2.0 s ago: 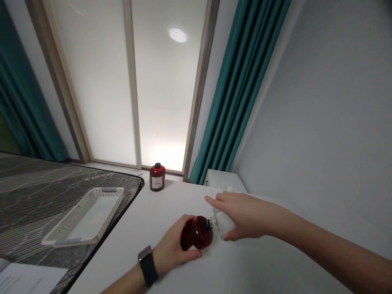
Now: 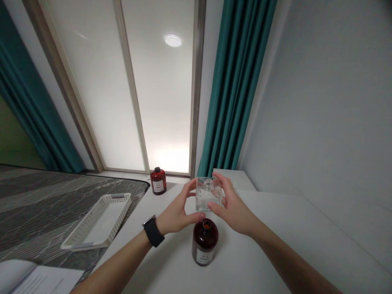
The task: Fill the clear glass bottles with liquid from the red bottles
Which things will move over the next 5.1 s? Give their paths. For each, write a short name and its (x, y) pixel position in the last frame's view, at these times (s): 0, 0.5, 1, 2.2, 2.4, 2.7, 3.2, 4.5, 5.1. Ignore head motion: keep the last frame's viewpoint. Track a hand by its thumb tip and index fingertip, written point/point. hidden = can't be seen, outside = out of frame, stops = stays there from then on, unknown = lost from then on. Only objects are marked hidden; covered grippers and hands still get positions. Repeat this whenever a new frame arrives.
red bottle with white label: (205, 242) (205, 242) (211, 240) (213, 240) (213, 240) (213, 241) (214, 241) stops
square clear glass bottle: (209, 194) (182, 202) (181, 219) (187, 217) (188, 217) (189, 216) (191, 215) (195, 212) (196, 213)
left hand: (205, 214)/(200, 180) (176, 210)/(177, 186) (176, 225)/(186, 197) (178, 226)/(192, 206) (180, 225)/(194, 205) (182, 223)/(196, 206) (182, 221)/(198, 206) (182, 217)/(199, 208) (181, 218)/(201, 210)
right hand: (208, 203)/(211, 175) (207, 256)/(219, 210) (211, 256)/(209, 226) (212, 257)/(212, 222) (212, 257)/(212, 222) (212, 256)/(211, 222) (212, 257)/(211, 223) (209, 260)/(212, 224) (209, 260)/(213, 226)

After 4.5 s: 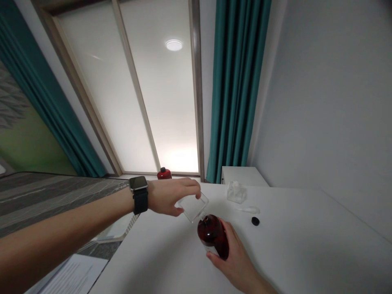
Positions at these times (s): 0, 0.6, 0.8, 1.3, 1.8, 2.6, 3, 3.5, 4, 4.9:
square clear glass bottle: (193, 206) (194, 206) (194, 206) (195, 207) (196, 207) (199, 208) (200, 208) (201, 209) (198, 206) (203, 208)
left hand: (181, 210)/(197, 202) (181, 211)/(198, 203) (182, 211)/(199, 202) (182, 211)/(200, 202) (184, 211)/(201, 203) (186, 212)/(203, 205) (186, 212)/(205, 206) (187, 212)/(206, 206) (186, 209)/(211, 198) (194, 201)/(210, 206)

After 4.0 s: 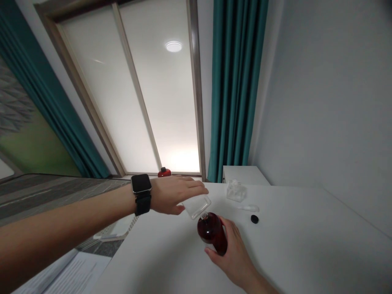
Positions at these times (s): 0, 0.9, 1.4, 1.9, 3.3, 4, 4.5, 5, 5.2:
red bottle with white label: (212, 234) (213, 232) (213, 232) (213, 231) (213, 226) (213, 220) (211, 218) stops
square clear glass bottle: (196, 203) (200, 205) (200, 204) (202, 203) (203, 196) (206, 193) stops
left hand: (184, 206)/(209, 196) (192, 199)/(207, 203) (195, 198)/(209, 201) (197, 198)/(212, 202) (194, 189)/(212, 190) (195, 184)/(213, 188) (198, 183)/(214, 188) (200, 183)/(215, 188) (201, 184)/(215, 189)
right hand: (212, 248)/(215, 218) (212, 246)/(216, 217) (210, 246)/(216, 217) (211, 246)/(216, 217) (209, 234)/(215, 209) (209, 227)/(214, 206) (207, 224)/(214, 205) stops

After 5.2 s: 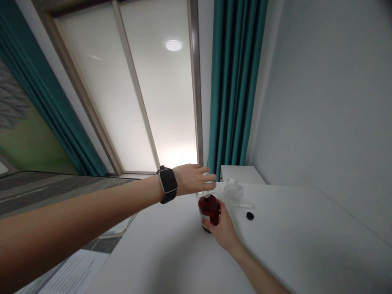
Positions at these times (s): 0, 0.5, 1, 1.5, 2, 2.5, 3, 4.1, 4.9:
red bottle with white label: (209, 212) (209, 212) (209, 213) (210, 213) (210, 212) (209, 212) (210, 213) (214, 211) (220, 208)
square clear glass bottle: (205, 189) (205, 189) (206, 190) (208, 191) (209, 194) (208, 193) (206, 190) (188, 196) (191, 211)
left hand: (200, 181)/(213, 187) (199, 181)/(212, 186) (199, 180)/(214, 185) (202, 184)/(213, 187) (201, 187)/(216, 191) (199, 188)/(218, 191) (194, 187)/(217, 184) (183, 201)/(181, 187) (182, 216)/(189, 202)
right hand: (204, 219)/(213, 200) (205, 219)/(213, 200) (204, 219)/(212, 200) (205, 218)/(213, 199) (205, 218)/(212, 200) (205, 218)/(213, 200) (205, 219)/(213, 200) (212, 217)/(216, 199) unknown

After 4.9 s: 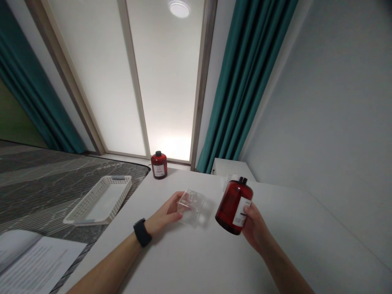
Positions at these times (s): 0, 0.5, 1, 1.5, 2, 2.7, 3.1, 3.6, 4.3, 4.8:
red bottle with white label: (226, 208) (233, 207) (218, 210) stops
square clear glass bottle: (193, 208) (194, 208) (188, 205) (190, 206) (191, 206) (194, 196) (196, 191) (193, 205) (194, 216) (198, 229)
small black bottle cap: (250, 214) (250, 214) (250, 214) (250, 214) (250, 214) (250, 214) (250, 214) (250, 213) (237, 205) (212, 218)
left hand: (183, 215)/(190, 197) (185, 217)/(189, 198) (185, 214)/(185, 194) (185, 216)/(185, 194) (186, 218)/(186, 195) (188, 204)/(193, 180) (192, 199)/(198, 174) (186, 214)/(186, 190) (189, 226)/(190, 198) (189, 240)/(199, 207)

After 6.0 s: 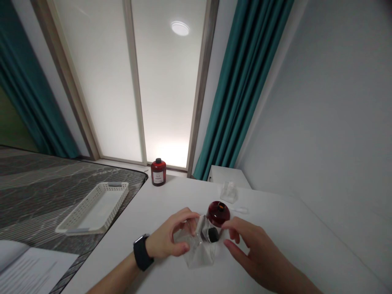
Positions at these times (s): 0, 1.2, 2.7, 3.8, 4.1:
square clear glass bottle: (197, 243) (204, 248) (202, 247) (214, 262) (209, 255)
small black bottle cap: (213, 234) (220, 245) (219, 237) (226, 203) (222, 204)
left hand: (189, 252)/(204, 220) (200, 264)/(209, 223) (197, 253)/(207, 223) (203, 292)/(208, 245) (201, 282)/(202, 236)
right hand: (225, 239)/(222, 240) (226, 252)/(221, 250) (226, 246)/(219, 236) (228, 206)/(223, 204) (223, 208)/(222, 209)

